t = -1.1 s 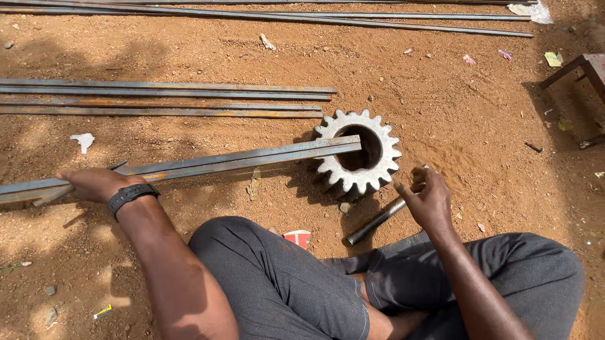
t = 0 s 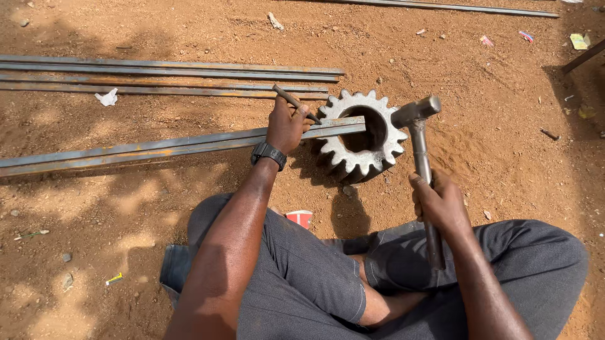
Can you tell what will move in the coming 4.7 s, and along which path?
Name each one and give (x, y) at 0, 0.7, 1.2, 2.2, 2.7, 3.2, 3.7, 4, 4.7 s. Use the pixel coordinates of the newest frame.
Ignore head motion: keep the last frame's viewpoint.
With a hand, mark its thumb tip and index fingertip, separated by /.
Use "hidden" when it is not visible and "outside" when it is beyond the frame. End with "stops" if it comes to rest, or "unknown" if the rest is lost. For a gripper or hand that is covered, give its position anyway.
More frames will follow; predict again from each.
metal hammer: (423, 165) (405, 177) (403, 177) (389, 167) (399, 191) (398, 190) (397, 190) (395, 188) (419, 155)
small steel chisel: (297, 104) (294, 108) (301, 106) (307, 105) (304, 105) (302, 106) (303, 105) (302, 104) (321, 106)
left hand: (304, 105)/(296, 102) (300, 109)/(294, 103) (309, 110)/(304, 103) (311, 116)/(310, 106) (311, 109)/(307, 105) (310, 109)/(306, 105) (310, 110)/(305, 106) (309, 109)/(305, 105) (315, 124)/(317, 99)
right hand: (413, 183)/(418, 188) (396, 189)/(404, 198) (395, 191)/(402, 199) (388, 180)/(395, 197) (393, 203)/(397, 216) (393, 205)/(396, 214) (392, 206)/(396, 215) (392, 206)/(396, 214) (421, 186)/(422, 198)

